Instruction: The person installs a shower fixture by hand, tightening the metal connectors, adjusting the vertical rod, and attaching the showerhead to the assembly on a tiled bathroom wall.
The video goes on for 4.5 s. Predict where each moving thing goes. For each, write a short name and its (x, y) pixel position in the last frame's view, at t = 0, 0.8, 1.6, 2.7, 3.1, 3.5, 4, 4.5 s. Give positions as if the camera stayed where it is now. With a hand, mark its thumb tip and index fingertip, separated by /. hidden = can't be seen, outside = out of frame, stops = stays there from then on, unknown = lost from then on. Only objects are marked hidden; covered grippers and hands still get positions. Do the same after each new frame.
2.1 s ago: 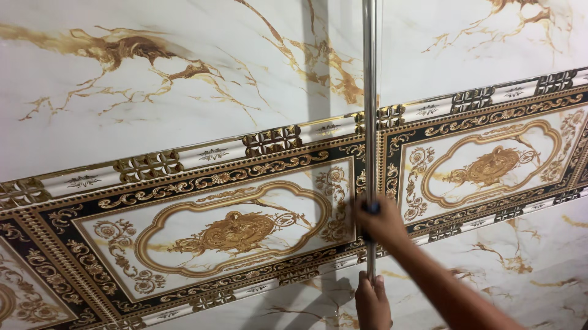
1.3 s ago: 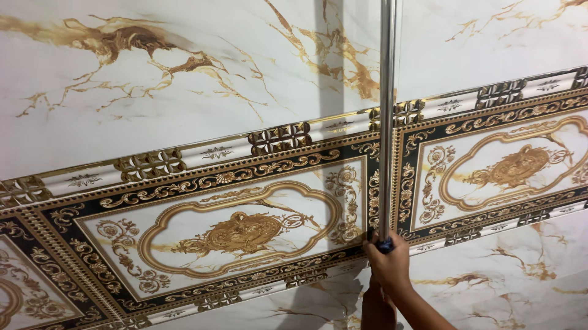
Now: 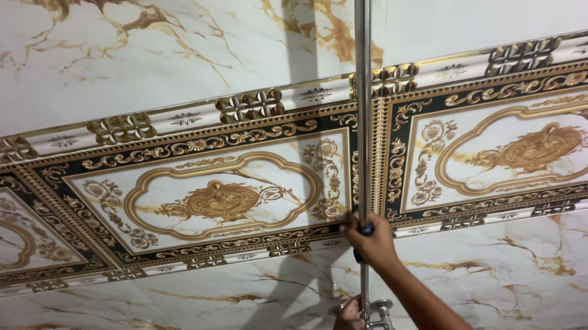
dark blue cloth: (365, 230) (365, 278) (361, 273) (363, 268) (361, 286) (365, 306) (349, 296) (358, 307)
left hand: (366, 291)/(370, 280) (350, 286)/(355, 283) (354, 277)/(354, 267) (369, 274)/(355, 249) (364, 287)/(359, 275) (360, 312)/(358, 304) (350, 301)/(340, 289) (364, 310)/(357, 302)
right hand: (345, 231)/(355, 235) (347, 276)/(358, 279) (370, 286)/(369, 273) (372, 269)/(369, 263) (370, 284)/(369, 282) (375, 312)/(378, 308) (370, 309)/(365, 300) (381, 314)/(372, 302)

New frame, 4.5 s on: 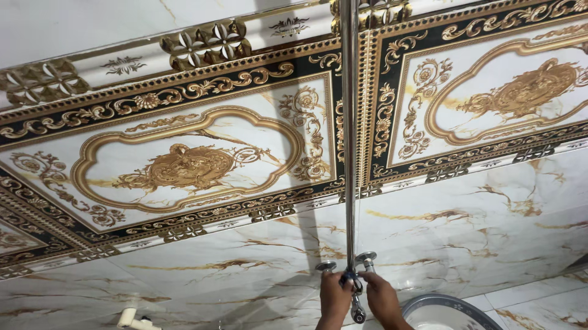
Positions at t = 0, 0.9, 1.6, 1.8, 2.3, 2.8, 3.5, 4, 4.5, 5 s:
dark blue cloth: (348, 279) (348, 238) (348, 242) (348, 249) (346, 230) (348, 235) (354, 278) (350, 272) (343, 270) (340, 265)
left hand: (354, 282)/(347, 274) (358, 242)/(344, 228) (353, 244)/(345, 234) (354, 248)/(347, 242) (357, 227)/(344, 221) (356, 236)/(347, 231) (353, 282)/(348, 278) (346, 277)/(343, 263) (345, 270)/(341, 261) (344, 263)/(341, 259)
right hand: (371, 283)/(362, 272) (358, 274)/(351, 268) (364, 242)/(349, 248) (362, 231)/(343, 238) (361, 235)/(343, 241) (355, 262)/(348, 246) (374, 292)/(359, 258) (353, 289)/(354, 260) (355, 286)/(355, 263) (356, 284)/(356, 258)

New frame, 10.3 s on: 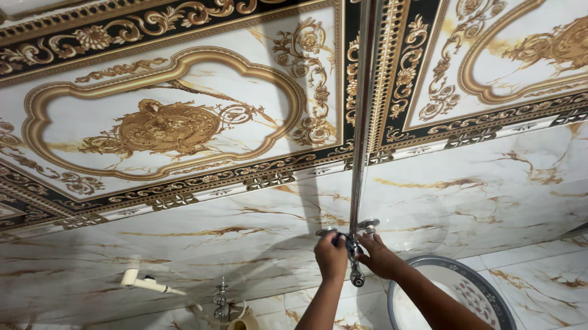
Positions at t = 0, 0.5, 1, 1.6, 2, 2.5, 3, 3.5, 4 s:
dark blue cloth: (340, 239) (346, 246) (352, 250) (358, 248) (360, 250) (361, 249) (363, 252) (363, 247) (360, 241)
left hand: (344, 235)/(338, 234) (347, 245)/(346, 240) (350, 246)/(345, 250) (364, 267)/(346, 238) (364, 282)/(353, 248) (360, 278)/(349, 245) (358, 281)/(348, 245) (360, 282)/(349, 246) (362, 278)/(349, 246)
right hand: (357, 257)/(356, 235) (358, 258)/(358, 236) (363, 245)/(358, 240) (360, 235)/(358, 229) (361, 237)/(359, 235) (357, 233)/(356, 233) (358, 235)/(359, 233) (360, 233)/(359, 232) (357, 227)/(357, 229)

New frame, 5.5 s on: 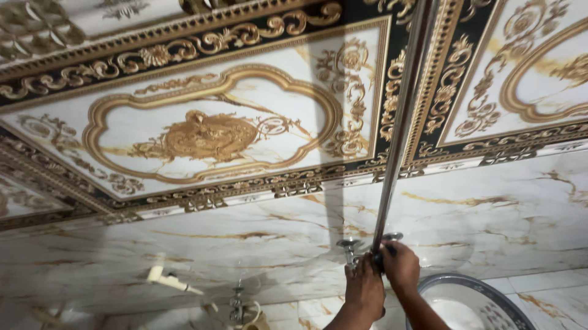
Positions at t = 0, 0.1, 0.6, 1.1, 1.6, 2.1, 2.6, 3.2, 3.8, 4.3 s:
dark blue cloth: (382, 256) (382, 261) (374, 285) (368, 276) (368, 271) (364, 270) (369, 268) (361, 254) (361, 259) (368, 264)
left hand: (377, 302)/(371, 260) (377, 304)/(370, 263) (367, 284)/(363, 267) (357, 273)/(357, 267) (354, 264)/(353, 257) (367, 265)/(363, 264) (367, 258)/(362, 250) (363, 249)/(359, 251) (365, 255)/(361, 255) (364, 247)/(360, 247)
right hand: (382, 245)/(385, 241) (381, 252)/(384, 250) (379, 272)/(384, 271) (382, 274)/(386, 268) (387, 279)/(385, 268) (370, 265)/(372, 271) (375, 261)/(379, 263) (367, 271)/(376, 253) (362, 284)/(378, 255) (362, 286)/(378, 251)

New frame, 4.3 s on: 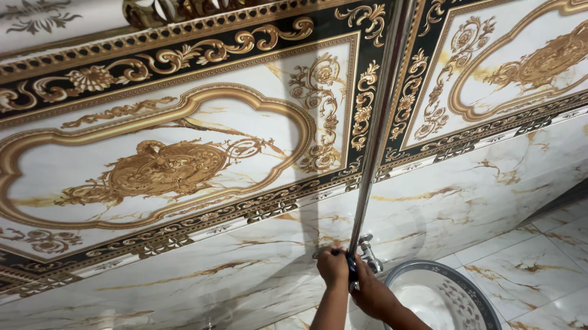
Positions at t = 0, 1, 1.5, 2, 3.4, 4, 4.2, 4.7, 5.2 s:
dark blue cloth: (349, 264) (373, 266) (357, 239) (361, 249) (361, 254) (365, 259) (367, 264) (346, 254) (357, 260)
left hand: (342, 248)/(338, 249) (370, 272)/(364, 264) (383, 289)/(362, 258) (378, 297)/(358, 263) (372, 290)/(356, 260) (380, 273)/(355, 253) (385, 271)/(360, 251) (353, 258)/(340, 250) (358, 265)/(355, 254)
right hand: (349, 287)/(357, 249) (371, 263)/(363, 270) (359, 240)/(354, 231) (373, 258)/(367, 253) (369, 260)/(361, 252) (369, 253)/(366, 253) (372, 247)/(362, 261) (372, 264)/(359, 245) (381, 276)/(356, 245)

